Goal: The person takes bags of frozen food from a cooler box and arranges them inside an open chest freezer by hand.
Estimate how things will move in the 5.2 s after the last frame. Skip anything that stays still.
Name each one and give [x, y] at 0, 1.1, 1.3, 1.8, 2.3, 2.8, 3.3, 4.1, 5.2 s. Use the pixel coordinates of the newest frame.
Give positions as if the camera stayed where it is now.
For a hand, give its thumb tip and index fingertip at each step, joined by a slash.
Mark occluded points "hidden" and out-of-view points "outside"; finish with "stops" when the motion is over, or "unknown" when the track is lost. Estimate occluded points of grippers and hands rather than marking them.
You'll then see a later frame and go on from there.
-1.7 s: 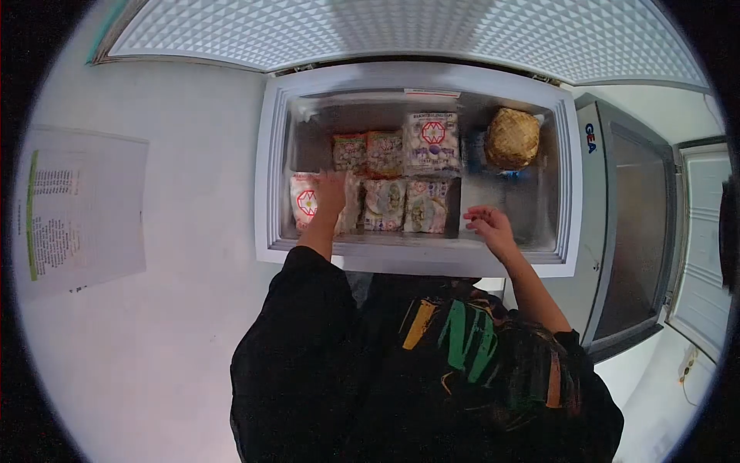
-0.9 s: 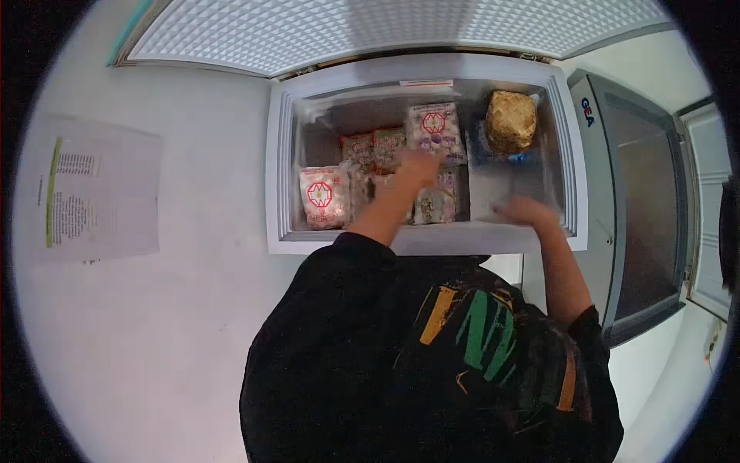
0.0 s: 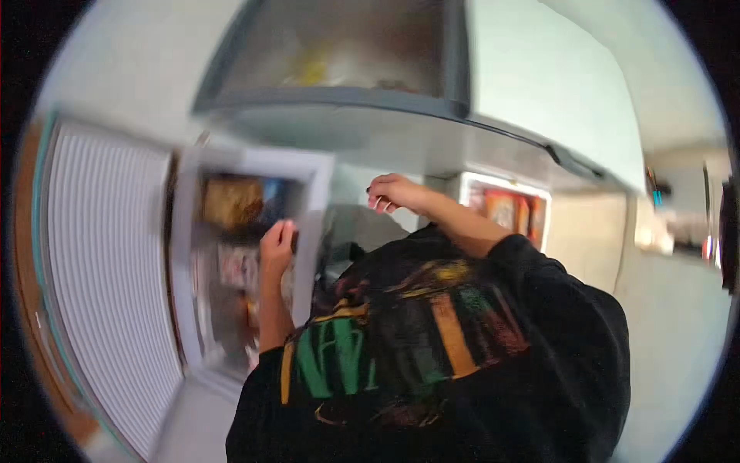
left hand: [293, 227]/[293, 231] [471, 186]/[473, 180] [471, 190]/[480, 180] [471, 189]/[477, 173] [473, 194]/[477, 176] [473, 200]/[474, 188] [482, 195]/[480, 190] [471, 189]/[468, 185] [484, 191]/[481, 168]
right hand: [370, 195]/[368, 204] [476, 216]/[477, 217] [474, 218]/[474, 218] [465, 205]/[466, 211] [461, 210]/[459, 220] [480, 188]/[476, 193] [473, 205]/[474, 215] [473, 211]/[477, 211] [471, 216]/[475, 220]

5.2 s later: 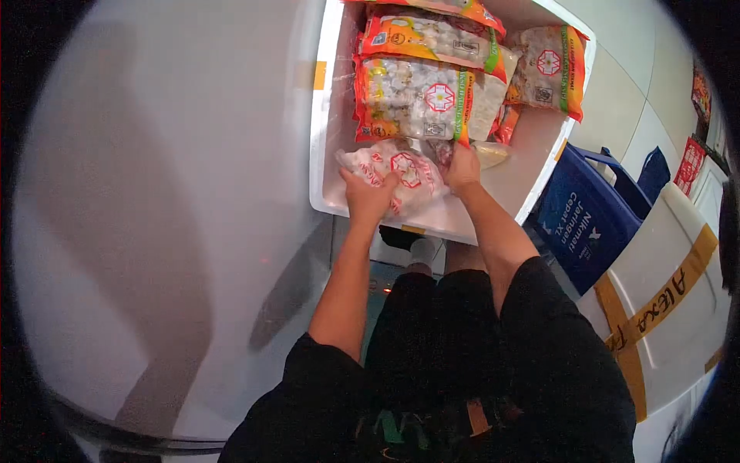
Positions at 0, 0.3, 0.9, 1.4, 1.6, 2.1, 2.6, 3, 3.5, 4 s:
clear meatball bag with red logo: [397, 175] [397, 190] [456, 257] [479, 340] [489, 352] [392, 455] [373, 419] [420, 396] [421, 363] [401, 327]
left hand: [392, 174]/[344, 166] [384, 199]/[358, 177] [425, 313]/[406, 237] [446, 421]/[407, 360] [439, 458]/[379, 401] outside [383, 460]/[379, 441] [413, 417]/[415, 405] [412, 385]/[422, 372] [398, 344]/[404, 341]
right hand: [441, 161]/[450, 151] [437, 157]/[448, 144] [550, 300]/[514, 233] [500, 406]/[521, 363] [509, 409]/[535, 368] outside [397, 451]/[382, 437] [401, 413]/[393, 395] [425, 384]/[420, 371] [409, 340]/[402, 330]

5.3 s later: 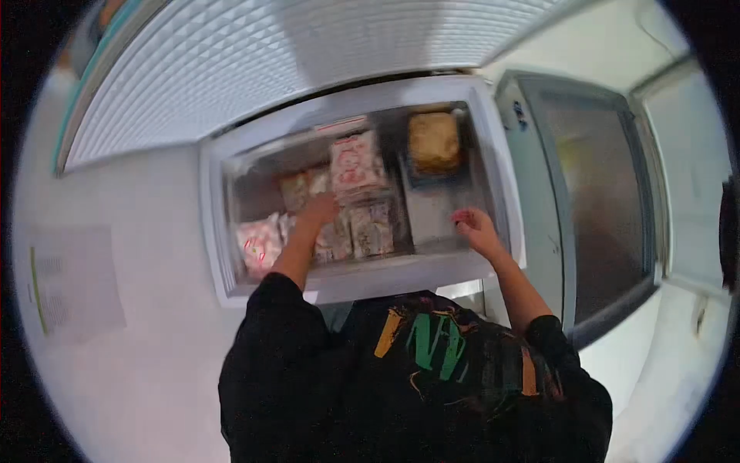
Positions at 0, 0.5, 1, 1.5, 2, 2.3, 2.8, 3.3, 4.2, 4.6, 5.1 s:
clear meatball bag with red logo: hidden hidden hidden [475, 335] [475, 335] [472, 337] [476, 329] [484, 335] [519, 393] [536, 418] [531, 415]
left hand: [339, 208]/[335, 194] [448, 214]/[451, 192] [570, 307]/[567, 308] [538, 409]/[535, 404] [512, 355]/[516, 350] [487, 357]/[490, 361] [485, 354]/[492, 354] [508, 368]/[515, 363] [549, 419]/[548, 416] [566, 449]/[562, 446] [564, 444]/[561, 441]
right hand: [454, 225]/[451, 213] [532, 253]/[512, 246] [547, 343]/[543, 349] [521, 386]/[514, 384] [498, 369]/[492, 368] [483, 362]/[479, 363] [485, 356]/[480, 355] [488, 369]/[481, 361] [525, 446]/[526, 434] [543, 462]/[546, 455] [537, 453]/[541, 446]

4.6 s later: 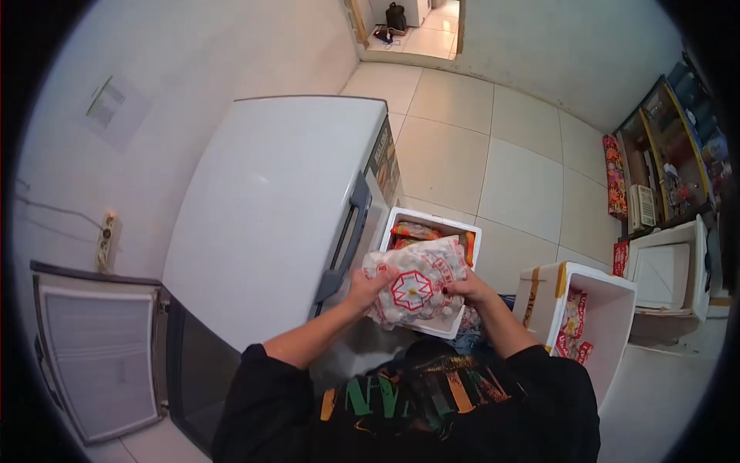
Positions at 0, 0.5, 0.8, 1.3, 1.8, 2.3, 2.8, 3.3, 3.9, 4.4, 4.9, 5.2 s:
clear meatball bag with red logo: [415, 284] [417, 297] [407, 288] [385, 323] [340, 433] outside outside outside outside outside outside outside
left hand: [394, 271]/[397, 266] [394, 293]/[397, 284] [385, 280]/[382, 279] [349, 348]/[352, 330] [316, 461]/[320, 449] outside outside outside outside outside outside outside
right hand: [447, 291]/[433, 262] [446, 307]/[433, 288] [430, 296]/[424, 282] [407, 331]/[391, 311] [361, 459]/[339, 429] outside outside [284, 432]/[285, 424] [302, 440]/[300, 440] [318, 461]/[318, 460] outside outside/[297, 462]

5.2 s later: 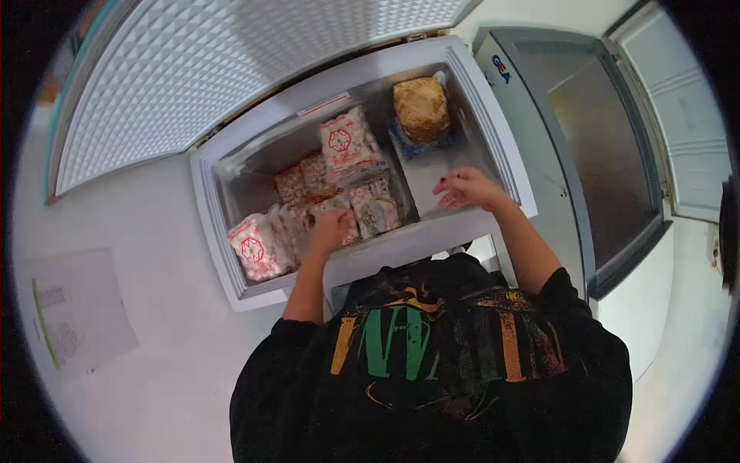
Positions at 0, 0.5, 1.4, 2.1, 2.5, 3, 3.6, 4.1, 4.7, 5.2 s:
orange-edged meatball bag: hidden hidden [539, 255] [539, 255] [539, 255] [541, 248] [533, 245] [537, 263] [566, 259] [544, 226]
left hand: [351, 215]/[352, 214] [356, 198]/[354, 190] [466, 247]/[462, 243] [494, 229]/[496, 227] [507, 229]/[509, 218] [524, 226]/[521, 218] [521, 230]/[523, 222] [516, 270]/[523, 273] [537, 223]/[537, 212] [506, 200]/[508, 190]
right hand: [446, 181]/[444, 186] [442, 189]/[440, 192] [484, 248]/[485, 255] [470, 256]/[467, 260] [492, 264]/[489, 269] [512, 251]/[507, 265] [492, 243]/[491, 251] [502, 269]/[509, 272] [542, 275]/[549, 269] [543, 247]/[548, 234]

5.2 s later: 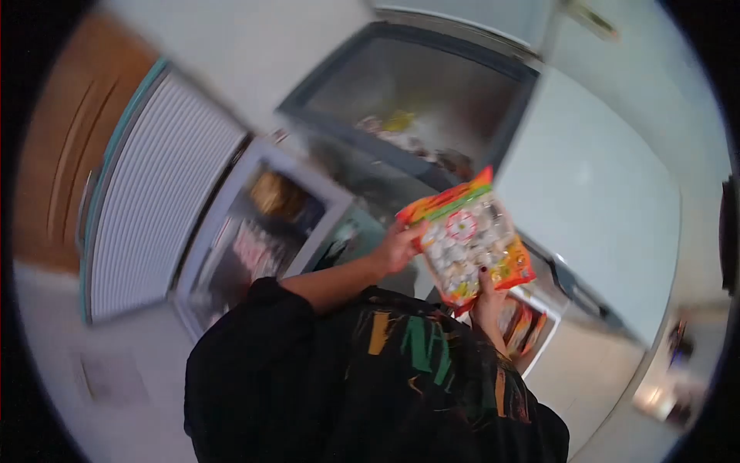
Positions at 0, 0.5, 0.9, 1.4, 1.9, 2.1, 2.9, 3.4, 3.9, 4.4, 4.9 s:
orange-edged meatball bag: [467, 243] [287, 362] [285, 377] [294, 343] [297, 333] [298, 331] [289, 358] hidden hidden hidden hidden
left hand: [428, 222]/[437, 214] [295, 350]/[290, 340] [289, 370]/[289, 375] [295, 334]/[298, 337] [299, 332]/[301, 335] [298, 329]/[300, 332] [287, 338]/[287, 336] [248, 388]/[239, 379] [324, 246]/[325, 245] [385, 176]/[385, 177] [412, 167]/[411, 166]
right hand: [481, 270]/[491, 258] [306, 333]/[296, 322] [291, 330]/[283, 329] [303, 323]/[303, 324] [287, 332]/[286, 333] [284, 334]/[283, 334] [285, 331]/[282, 330] [269, 317]/[269, 317] [365, 229]/[366, 228] [407, 200]/[404, 199] [436, 179]/[427, 179]

